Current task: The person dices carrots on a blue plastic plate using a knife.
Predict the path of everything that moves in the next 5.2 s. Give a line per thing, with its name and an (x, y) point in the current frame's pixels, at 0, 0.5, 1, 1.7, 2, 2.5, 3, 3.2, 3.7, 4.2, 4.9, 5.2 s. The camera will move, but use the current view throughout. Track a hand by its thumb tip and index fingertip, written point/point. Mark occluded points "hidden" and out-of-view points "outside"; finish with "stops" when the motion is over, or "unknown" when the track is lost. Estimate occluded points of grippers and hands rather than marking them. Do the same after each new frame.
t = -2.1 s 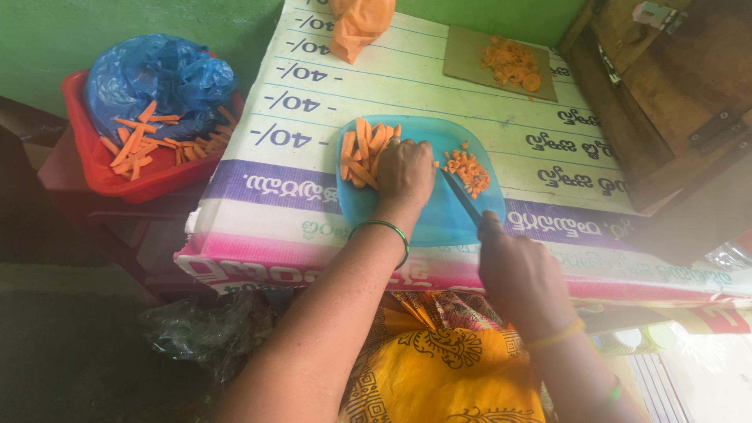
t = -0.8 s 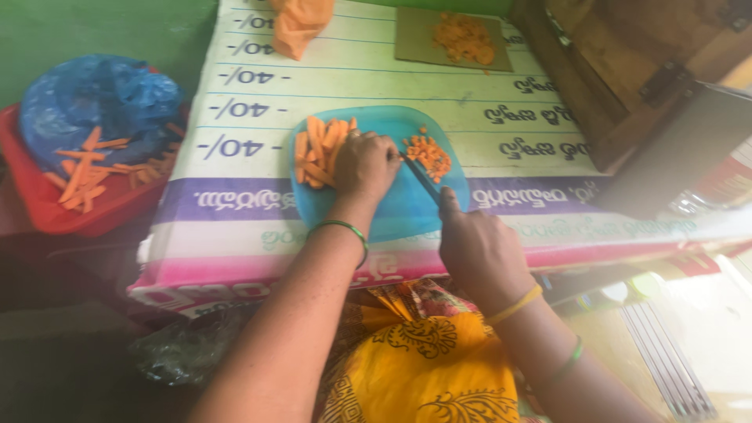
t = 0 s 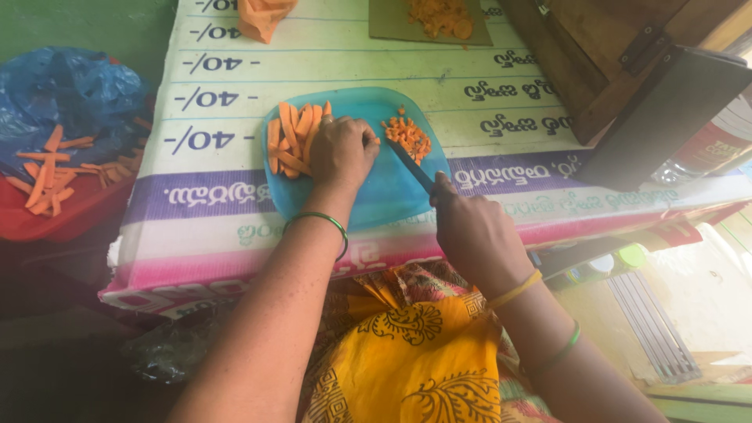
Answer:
kitchen knife: (421, 177) (411, 173) (405, 173) (420, 167) (405, 169) (396, 172) (407, 173) (405, 174) (400, 175) (398, 172) stops
left hand: (373, 143)/(369, 145) (371, 143)/(370, 141) (370, 141)/(366, 140) (368, 140)/(359, 118) (364, 140)/(358, 122) (363, 139)/(359, 127) (369, 138)/(359, 139) stops
right hand: (449, 205)/(437, 180) (441, 211)/(430, 177) (435, 220)/(430, 174) (444, 196)/(436, 179) (431, 201)/(421, 182) (426, 214)/(420, 173) (432, 204)/(424, 172) (430, 204)/(421, 178) (424, 205)/(418, 193) (417, 205)/(418, 179) (427, 206)/(416, 178) (421, 212)/(415, 173)

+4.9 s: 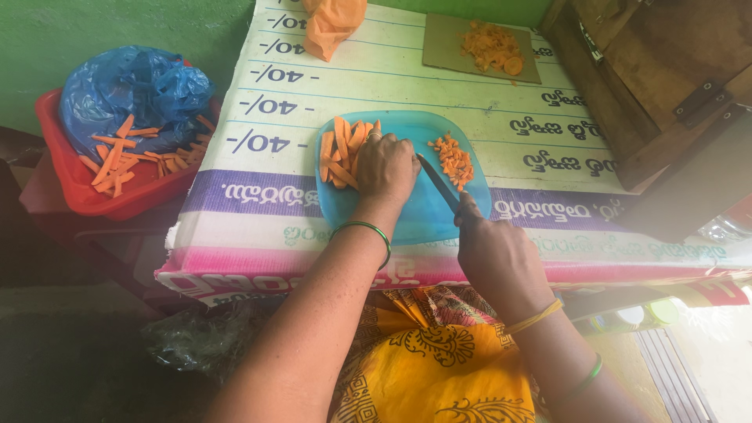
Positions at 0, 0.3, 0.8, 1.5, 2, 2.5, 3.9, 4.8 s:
kitchen knife: (447, 194) (440, 193) (448, 190) (438, 190) (443, 192) (441, 193) (466, 188) (457, 197)
right hand: (471, 228)/(462, 199) (464, 233)/(460, 195) (470, 226)/(464, 202) (462, 233)/(457, 192) (470, 227)/(459, 195) (460, 229)/(459, 201) (488, 224)/(482, 196) (480, 230)/(473, 200)

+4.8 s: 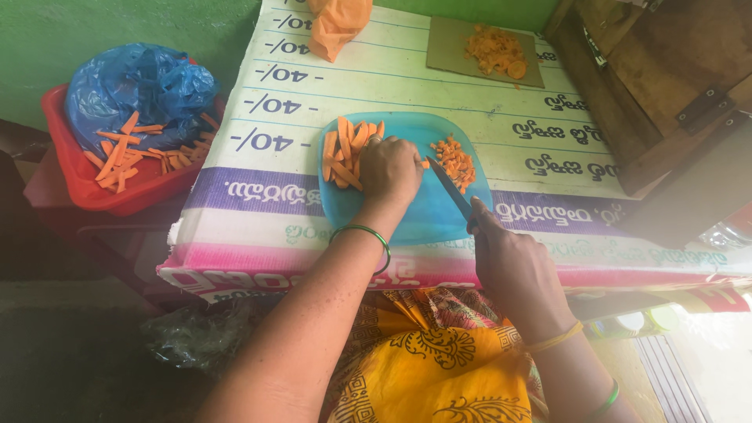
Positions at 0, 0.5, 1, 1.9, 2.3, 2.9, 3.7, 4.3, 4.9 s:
right hand: (481, 233)/(474, 202) (478, 236)/(472, 202) (476, 233)/(462, 208) (464, 233)/(460, 201) (476, 237)/(462, 200) (473, 234)/(462, 198) (472, 233)/(460, 200) (479, 241)/(465, 204) (477, 231)/(466, 201)

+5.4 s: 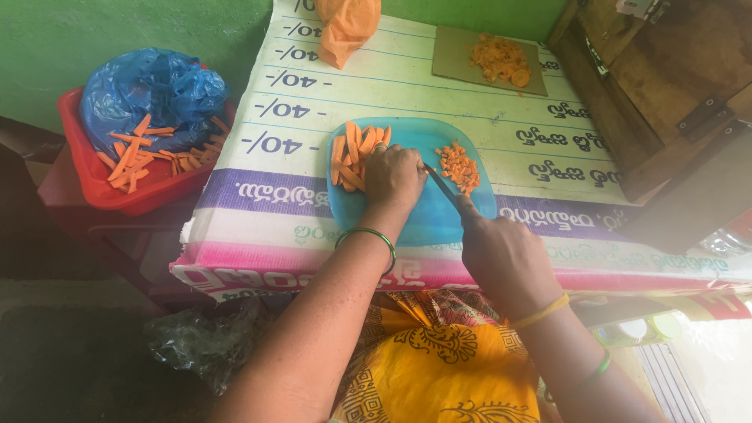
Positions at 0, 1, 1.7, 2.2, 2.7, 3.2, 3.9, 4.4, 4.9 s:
kitchen knife: (449, 194) (453, 196) (445, 195) (444, 198) (478, 202) (455, 105) (458, 104) (458, 119) (449, 138)
carrot stick: (423, 172) hidden hidden hidden hidden hidden (410, 112) (415, 121) (418, 123)
left hand: (422, 170)/(416, 167) (420, 167)/(415, 168) (419, 171)/(416, 167) (419, 169)/(417, 168) (416, 172)/(416, 175) (408, 103)/(406, 108) (409, 118)/(406, 114) (414, 121)/(410, 117) (416, 125)/(413, 122)
right hand: (481, 231)/(465, 195) (477, 224)/(466, 199) (467, 223)/(456, 193) (473, 242)/(458, 199) (497, 221)/(493, 207) (469, 134)/(474, 138) (471, 133)/(475, 134) (471, 144)/(475, 139) (464, 163)/(466, 144)

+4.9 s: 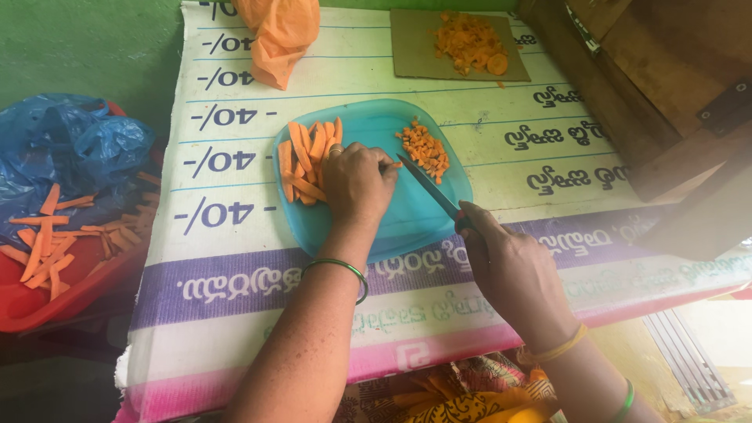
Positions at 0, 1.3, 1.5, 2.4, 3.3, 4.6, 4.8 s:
kitchen knife: (442, 199) (424, 200) (425, 203) (427, 203) (436, 204) stops
right hand: (467, 233)/(464, 204) (461, 249)/(443, 201) (464, 253)/(447, 206) (463, 245)/(446, 206) (463, 244)/(456, 208) (463, 257)/(458, 214) (460, 252)/(456, 212)

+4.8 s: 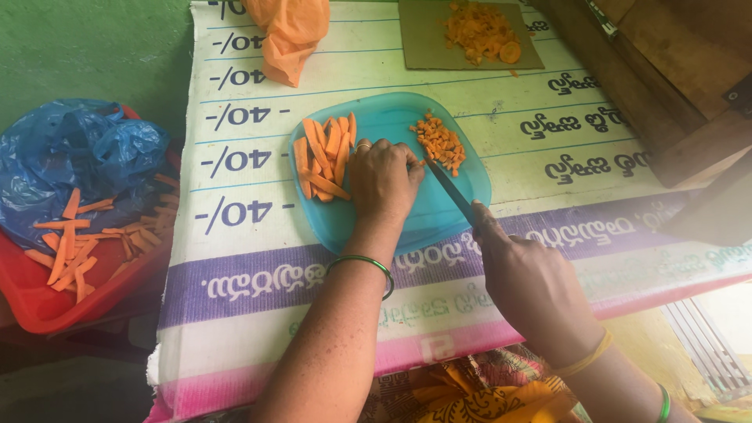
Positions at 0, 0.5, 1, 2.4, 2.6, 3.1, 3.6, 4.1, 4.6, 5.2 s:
kitchen knife: (458, 199) (449, 197) (460, 198) (467, 200) (455, 207) (463, 179) (460, 181) (464, 181) (469, 176) (461, 186)
carrot stick: (329, 187) (329, 187) (329, 187) (329, 187) (329, 187) (329, 187) (331, 185) (376, 129) (409, 163) (408, 158)
left hand: (417, 167)/(410, 169) (415, 165)/(408, 170) (417, 165)/(411, 167) (380, 139)/(387, 136) (345, 126)/(347, 121) (305, 140)/(304, 131) (332, 206)/(333, 179) (376, 143)/(368, 130) (405, 170)/(397, 164) (401, 157)/(394, 160)
right hand: (485, 243)/(480, 203) (490, 253)/(469, 199) (495, 252)/(480, 202) (495, 244)/(487, 206) (480, 242)/(475, 207) (483, 225)/(488, 194) (483, 228)/(488, 202) (486, 228)/(488, 200) (492, 221)/(493, 201) (489, 237)/(492, 199)

